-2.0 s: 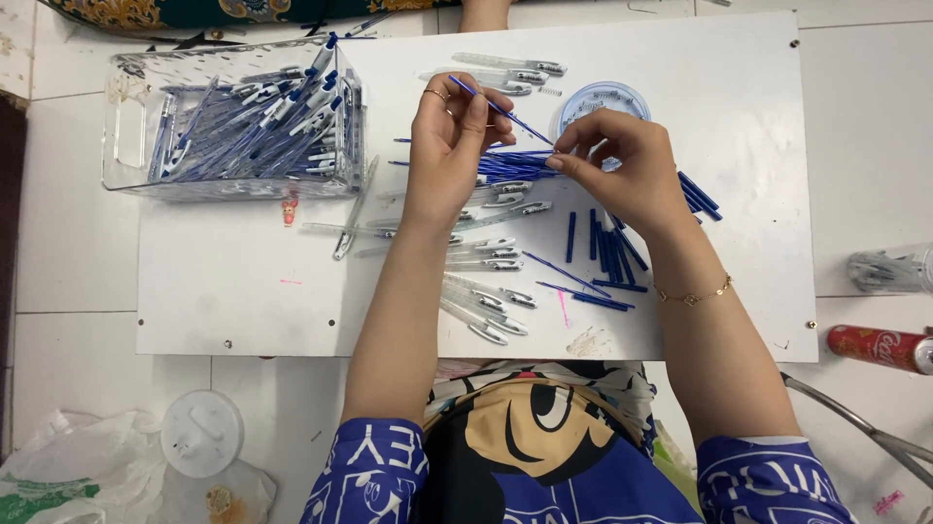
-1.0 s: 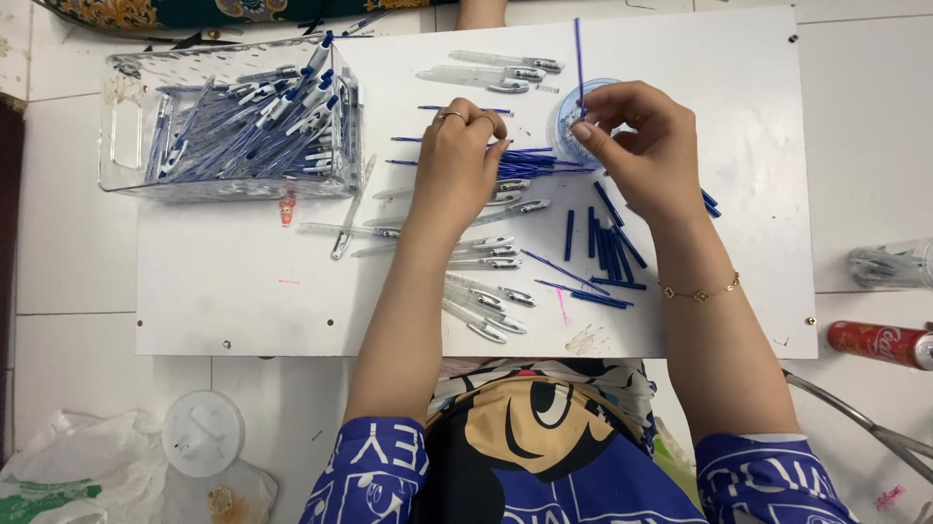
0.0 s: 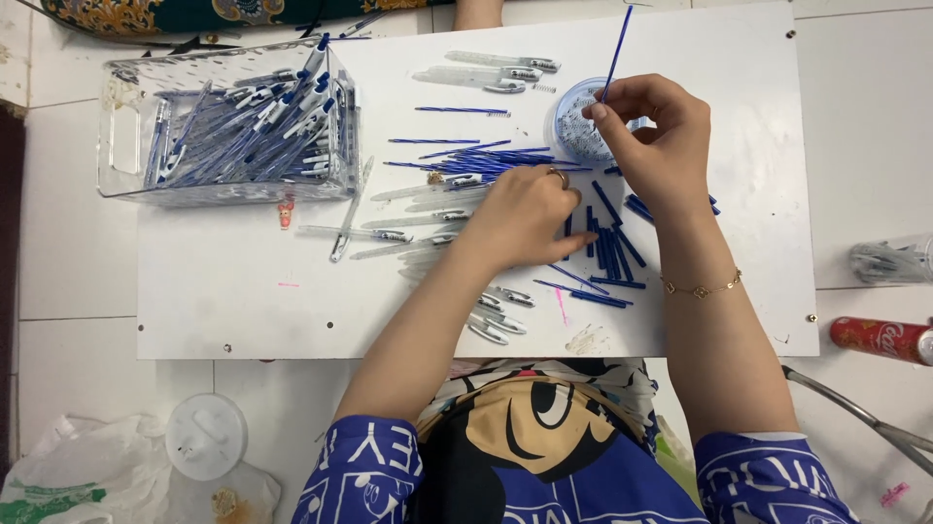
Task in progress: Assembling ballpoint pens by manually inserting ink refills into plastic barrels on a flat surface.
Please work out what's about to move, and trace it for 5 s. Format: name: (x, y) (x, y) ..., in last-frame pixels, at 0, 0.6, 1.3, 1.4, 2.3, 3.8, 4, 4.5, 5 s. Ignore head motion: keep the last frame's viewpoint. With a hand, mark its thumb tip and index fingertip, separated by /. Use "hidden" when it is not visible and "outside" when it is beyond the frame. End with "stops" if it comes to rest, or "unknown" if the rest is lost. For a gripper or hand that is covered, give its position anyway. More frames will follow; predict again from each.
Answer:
thin blue ink refill: (617, 58) (608, 59) (562, 109) (561, 108) (550, 115) (548, 107) (548, 107) (551, 105) (554, 113)
short dark blue pen tube: (569, 233) (533, 183) (480, 108) (478, 108) (493, 112) (474, 90) (474, 90) (486, 93) (505, 122)
left hand: (586, 236)/(559, 210) (564, 210)/(558, 178) (485, 109)/(475, 96) (482, 108)/(469, 60) (489, 111)/(490, 102) (463, 90)/(460, 72) (463, 92)/(460, 73) (475, 95)/(471, 75) (520, 122)/(516, 121)
right hand: (593, 115)/(601, 100) (592, 117)/(598, 100) (588, 123)/(580, 112) (589, 118)/(578, 109) (585, 118)/(572, 113) (586, 110)/(575, 106) stops

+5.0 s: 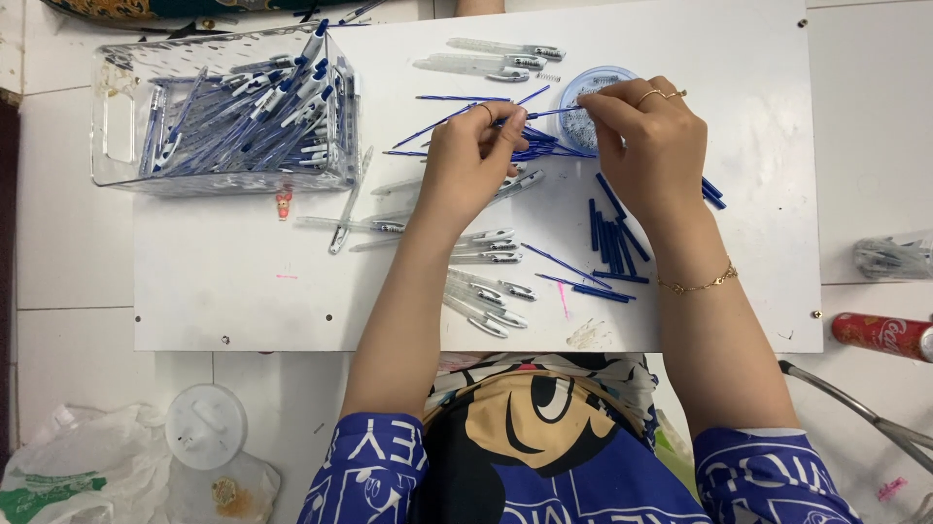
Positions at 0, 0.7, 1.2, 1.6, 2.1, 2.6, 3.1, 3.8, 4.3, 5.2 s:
thin blue ink refill: (560, 111) (559, 115) (558, 118) (558, 121) (557, 133) (580, 99) (519, 53) (514, 50) (501, 47) (575, 127)
short dark blue pen tube: (510, 119) (518, 131) (507, 142) (507, 147) (518, 152) (531, 153) (501, 105) (492, 102) (485, 102) (534, 157)
clear pen barrel with white clip: (510, 189) (510, 189) (510, 189) (510, 189) (510, 189) (510, 189) (510, 189) (494, 195) (621, 39) (694, 55)
left hand: (526, 119)/(521, 118) (520, 132)/(523, 147) (520, 145)/(526, 149) (523, 151)/(526, 143) (531, 159)/(532, 149) (533, 162)/(530, 152) (510, 116)/(497, 111) (503, 112)/(490, 106) (494, 113)/(484, 106) (535, 173)/(530, 166)
right hand: (601, 102)/(584, 100) (600, 99)/(582, 101) (602, 100)/(583, 104) (598, 105)/(577, 109) (583, 126)/(561, 127) (566, 134)/(542, 137) (525, 192)/(523, 191) (538, 197)/(524, 173) (619, 85)/(627, 76) (638, 79)/(649, 62)

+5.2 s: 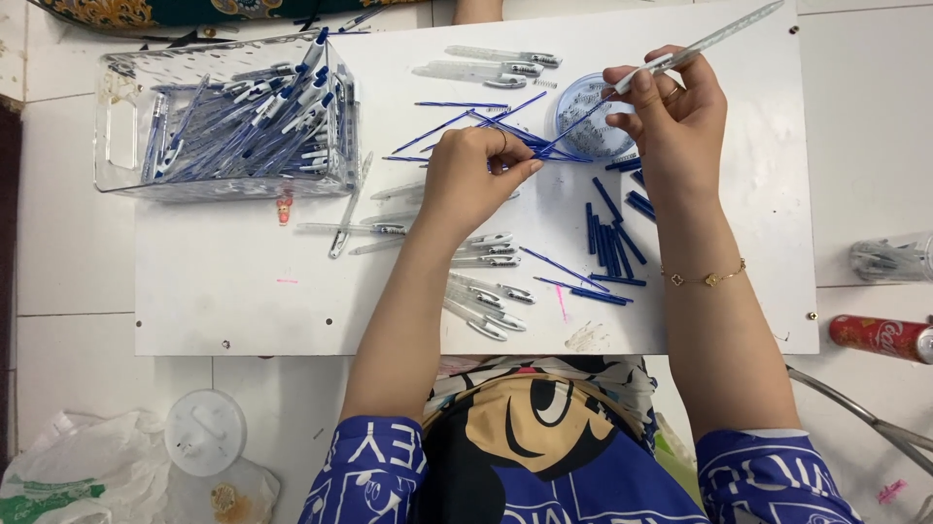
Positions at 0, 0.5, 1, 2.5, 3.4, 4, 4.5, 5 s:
thin blue ink refill: (574, 124) (572, 122) (569, 114) (608, 106) (614, 132) (613, 114) (307, 69) hidden
short dark blue pen tube: (534, 154) (521, 150) (511, 145) (518, 132) (523, 129) (525, 141) (373, 122) hidden
clear pen barrel with white clip: (694, 48) (687, 51) (690, 66) (628, 100) (604, 134) (607, 113) (312, 75) hidden
left hand: (535, 171)/(529, 164) (528, 155)/(524, 146) (529, 143)/(523, 142) (549, 132)/(546, 119) (540, 125)/(566, 95) (557, 142)/(562, 144) (338, 102)/(366, 94) (356, 95)/(383, 88)
right hand: (638, 75)/(648, 58) (626, 81)/(636, 75) (628, 83)/(641, 72) (580, 117)/(567, 150) (604, 109)/(569, 148) (625, 101)/(579, 144) (606, 111)/(608, 112) (572, 145)/(571, 125)

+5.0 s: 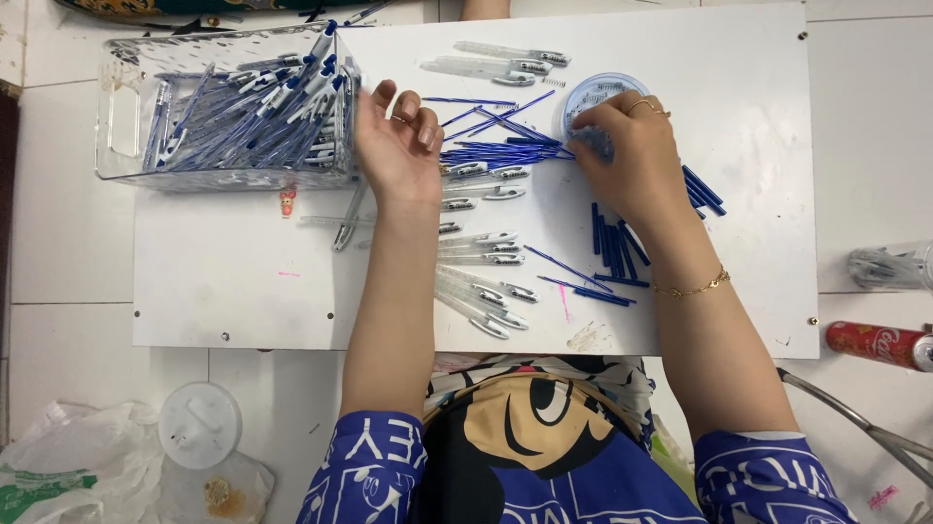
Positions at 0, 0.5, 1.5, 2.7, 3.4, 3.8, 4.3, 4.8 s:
thin blue ink refill: (515, 125) (516, 126) (498, 87) (507, 100) (510, 102) (505, 98) (522, 108) (527, 112)
left hand: (362, 92)/(389, 86) (484, 138)/(485, 115) (495, 107)/(494, 83) (484, 94)/(460, 76) (495, 94)/(467, 74) (487, 92)/(461, 70) (509, 103)/(486, 82) (517, 108)/(495, 85)
right hand: (577, 146)/(577, 126) (622, 134)/(609, 117) (595, 139)/(588, 134) (582, 131)/(578, 127) (578, 132)/(578, 128) (577, 130)/(578, 126) (572, 135)/(570, 129) (568, 136)/(569, 123)

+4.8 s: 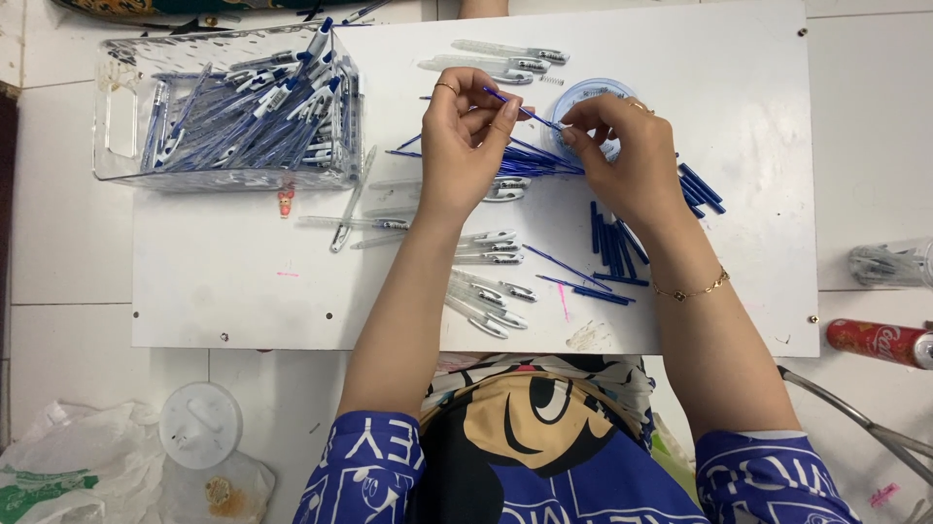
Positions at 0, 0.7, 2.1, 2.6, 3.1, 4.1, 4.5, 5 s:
thin blue ink refill: (526, 112) (530, 115) (562, 104) (559, 94) (558, 111) (557, 114) (549, 116) (546, 118)
short dark blue pen tube: hidden hidden (549, 162) (511, 124) (483, 104) (501, 113) (506, 118) (506, 120)
left hand: (516, 107)/(494, 85) (519, 109)/(499, 89) (520, 158)/(532, 142) (488, 121)/(500, 111) (459, 107)/(461, 101) (482, 116)/(494, 103) (495, 119)/(504, 107) (497, 118)/(509, 108)
right hand: (567, 136)/(568, 123) (558, 147)/(565, 140) (598, 120)/(591, 107) (599, 119)/(591, 107) (606, 117)/(595, 110) (603, 114)/(589, 110) (597, 116)/(578, 111) (586, 115)/(574, 113)

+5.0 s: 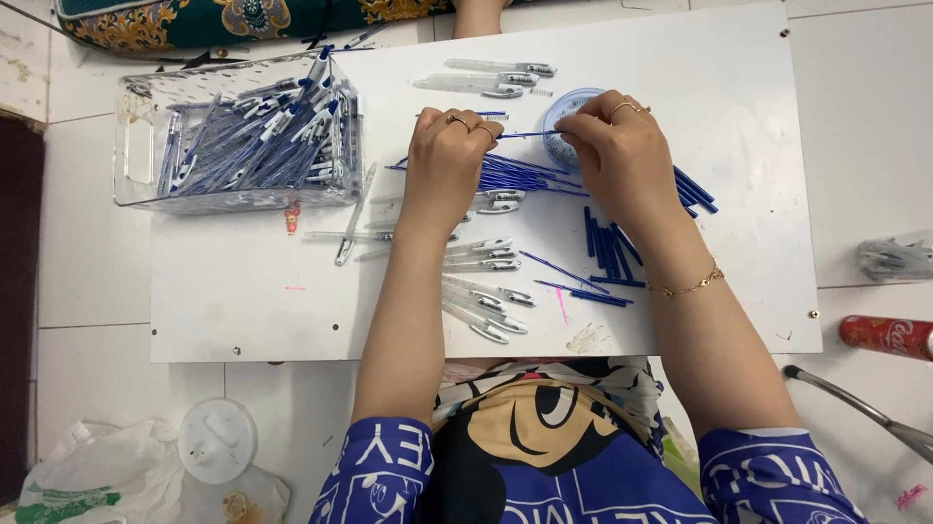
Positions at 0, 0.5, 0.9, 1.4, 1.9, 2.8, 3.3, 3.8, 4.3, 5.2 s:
thin blue ink refill: (534, 134) (532, 135) (533, 135) (534, 135) (533, 140) (511, 84) (513, 83) (524, 96) (460, 61) (553, 124)
short dark blue pen tube: (496, 137) hidden hidden hidden hidden (472, 119) (472, 121) (477, 123) (432, 128) (502, 142)
clear pen barrel with white clip: (487, 207) (487, 207) (487, 207) (487, 207) (487, 207) (487, 207) (479, 210) (486, 209) (568, 111) (680, 70)
left hand: (487, 135)/(498, 125) (488, 138)/(499, 128) (489, 140)/(501, 130) (488, 142)/(501, 132) (496, 145)/(503, 137) (478, 119)/(470, 115) (487, 119)/(472, 120) (488, 124)/(472, 125) (450, 105)/(437, 104) (517, 138)/(505, 131)
right hand: (572, 129)/(560, 128) (572, 129)/(560, 128) (574, 127)/(562, 127) (574, 128)/(561, 127) (572, 131)/(562, 130) (574, 130)/(567, 120) (512, 209)/(509, 189) (518, 209)/(517, 192) (586, 130)/(595, 121) (625, 96)/(624, 85)

